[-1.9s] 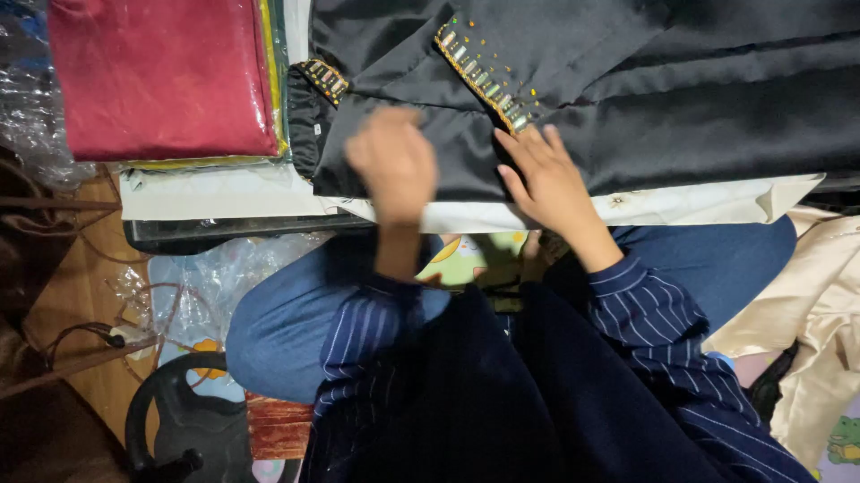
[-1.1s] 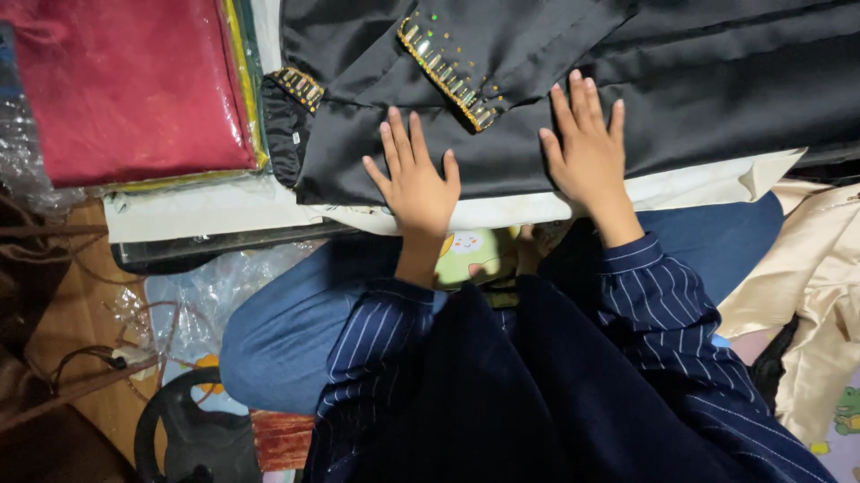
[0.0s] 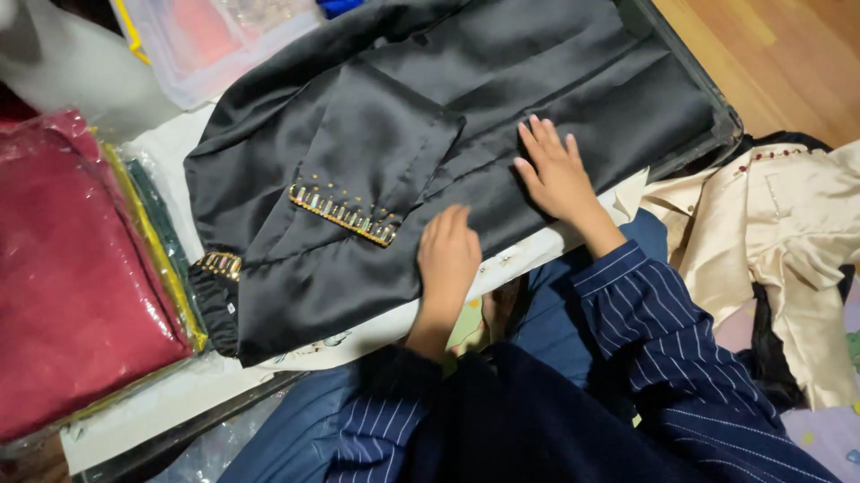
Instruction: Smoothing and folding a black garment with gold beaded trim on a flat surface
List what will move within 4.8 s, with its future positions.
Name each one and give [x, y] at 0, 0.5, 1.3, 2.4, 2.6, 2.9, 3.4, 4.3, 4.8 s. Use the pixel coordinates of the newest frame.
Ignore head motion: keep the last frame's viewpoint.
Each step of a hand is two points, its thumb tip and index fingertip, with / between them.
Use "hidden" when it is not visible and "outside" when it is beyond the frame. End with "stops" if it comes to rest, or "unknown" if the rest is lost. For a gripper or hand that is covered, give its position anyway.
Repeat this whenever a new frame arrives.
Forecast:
left hand: [465, 231]/[469, 207] [514, 197]/[501, 154] [535, 163]/[518, 119] [577, 166]/[553, 120] [541, 179]/[513, 134] [537, 193]/[531, 148] [505, 212]/[493, 172] [400, 252]/[374, 234] [379, 268]/[361, 239]
right hand: [520, 164]/[520, 126] [543, 159]/[535, 126] [551, 147]/[545, 116] [615, 93]/[620, 61] [626, 84]/[633, 52] [582, 125]/[587, 79] [561, 139]/[565, 106] [443, 208]/[431, 179] [395, 255]/[389, 223]

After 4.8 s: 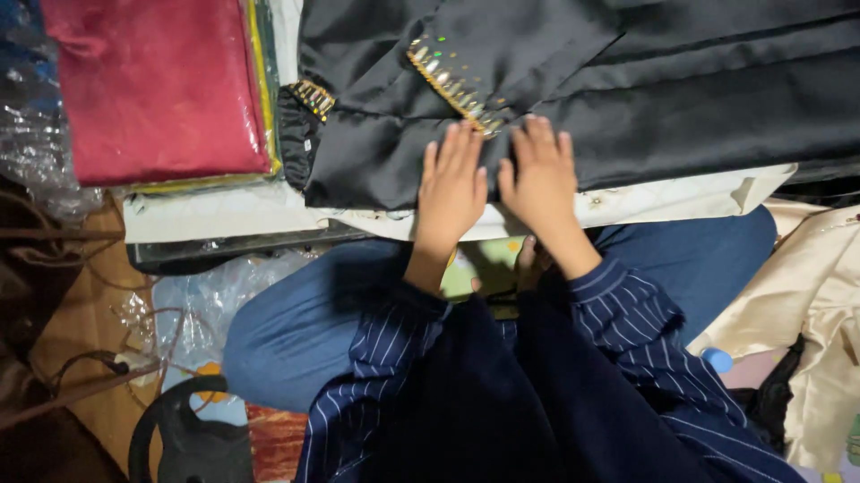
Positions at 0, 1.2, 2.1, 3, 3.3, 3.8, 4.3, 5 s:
black satin garment with gold beaded trim: [571, 56] [566, 59] [566, 73] [568, 79] [568, 85] [567, 85] [574, 64] [574, 64]
left hand: [482, 171]/[478, 131] [468, 175]/[467, 151] [528, 162]/[530, 143] [469, 124]/[476, 139] [450, 155]/[446, 140] [482, 168]/[471, 203] [557, 117]/[562, 51] [546, 121]/[549, 65]
right hand: [505, 165]/[515, 127] [524, 121]/[522, 127] [574, 153]/[595, 96] [718, 178]/[695, 151] [726, 165]/[698, 150] [725, 168]/[716, 167] [617, 118]/[626, 70] [697, 108]/[722, 72]

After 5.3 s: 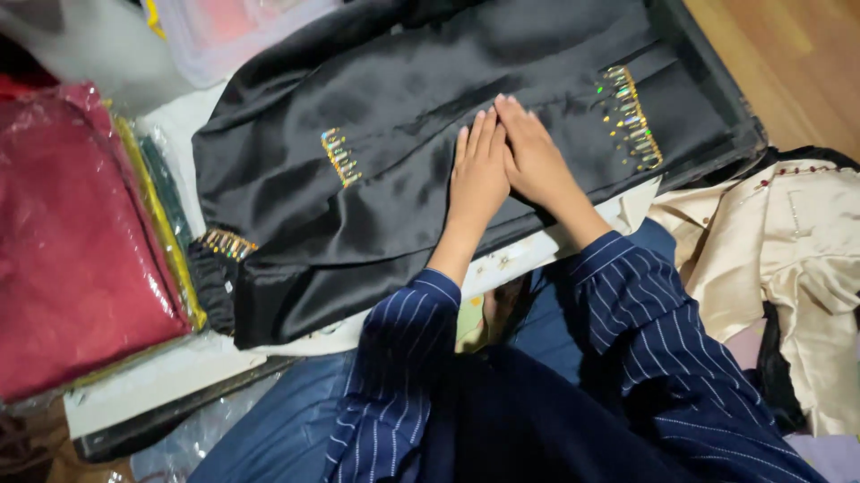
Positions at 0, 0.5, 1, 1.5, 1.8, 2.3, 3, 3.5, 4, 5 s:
left hand: [500, 158]/[503, 119] [504, 160]/[488, 121] [495, 161]/[491, 133] [393, 203]/[347, 178] [351, 224]/[302, 210] [329, 236]/[290, 234] [349, 256]/[323, 224] [316, 264]/[279, 248] [377, 237]/[359, 205] [344, 255]/[346, 210]
right hand: [500, 144]/[497, 100] [553, 117]/[557, 85] [495, 158]/[496, 120] [502, 152]/[504, 114] [480, 160]/[488, 119] [388, 229]/[382, 182] [355, 260]/[333, 223] [393, 249]/[376, 215] [388, 243]/[366, 207] [443, 232]/[426, 203]

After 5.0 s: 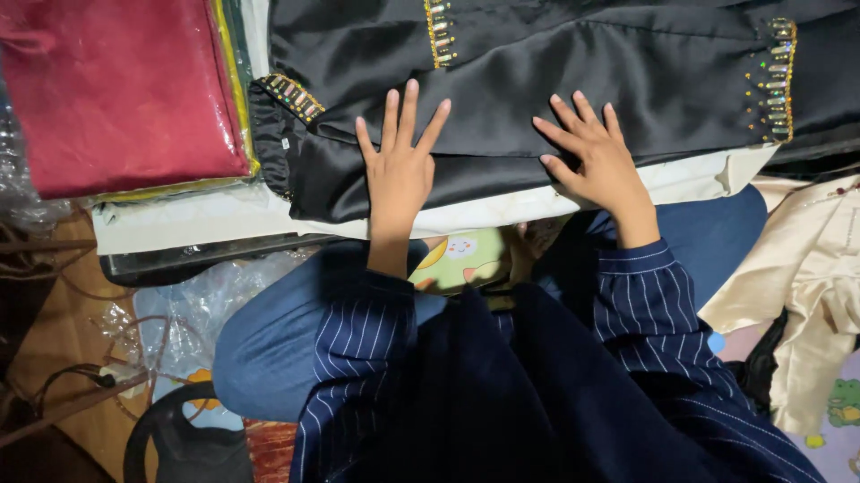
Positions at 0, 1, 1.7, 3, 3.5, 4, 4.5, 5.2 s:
left hand: [420, 154]/[444, 101] [477, 162]/[463, 120] [488, 186]/[529, 139] [571, 10]/outside [590, 13]/outside outside outside outside
right hand: [544, 161]/[536, 121] [552, 139]/[549, 96] [557, 188]/[546, 133] [589, 22]/outside outside outside outside outside

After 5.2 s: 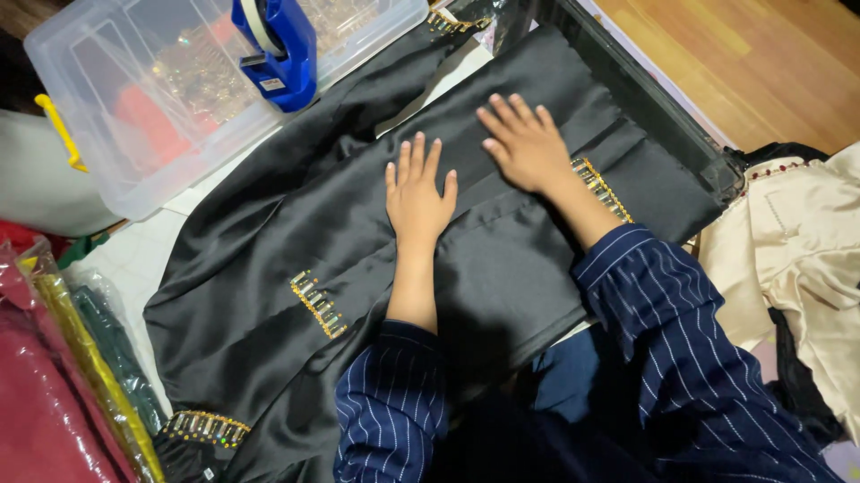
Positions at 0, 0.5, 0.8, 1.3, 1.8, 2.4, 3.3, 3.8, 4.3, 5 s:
left hand: [452, 175]/[435, 141] [412, 175]/[407, 159] [401, 215]/[376, 188] [358, 294]/[319, 262] [297, 348]/[277, 317] [244, 439]/[169, 451] [351, 393]/[307, 362] [405, 357]/[377, 328] [372, 296]/[349, 265] [452, 266]/[436, 227]
right hand: [486, 142]/[483, 109] [464, 145]/[464, 103] [400, 225]/[378, 189] [421, 223]/[423, 179] [312, 343]/[284, 314] [292, 349]/[284, 307] [303, 305]/[268, 281] [333, 261]/[309, 228] [377, 278]/[351, 255] [462, 252]/[442, 222]

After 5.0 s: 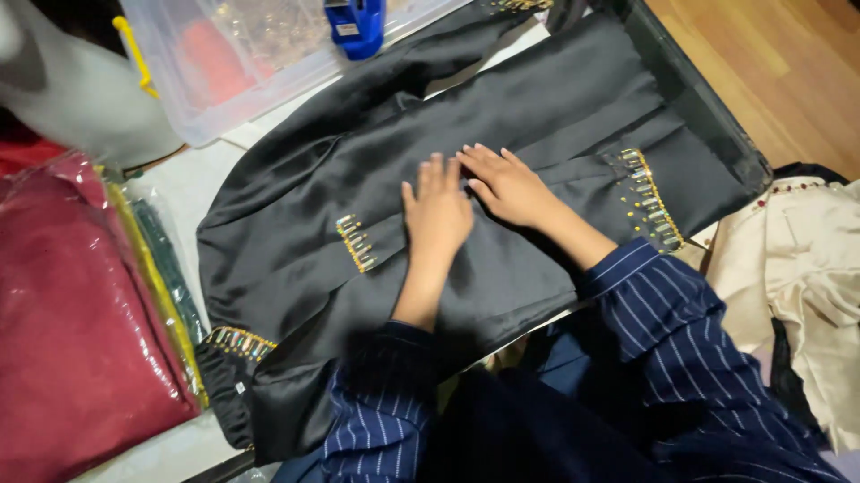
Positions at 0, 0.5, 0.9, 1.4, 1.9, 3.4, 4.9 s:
black satin garment with gold beaded trim: [450, 208] [450, 208] [450, 208] [449, 200] [459, 198] [465, 203] [438, 235]
left hand: [462, 199]/[453, 162] [488, 186]/[480, 156] [509, 108]/[505, 64] [517, 89]/[500, 59] [504, 88]/[512, 66] [586, 166]/[605, 140] [489, 202]/[467, 167]
right hand: [474, 184]/[460, 155] [546, 135]/[539, 101] [523, 150]/[515, 118] [535, 143]/[527, 110] [564, 94]/[557, 96] [676, 104]/[697, 76] [494, 200]/[487, 171]

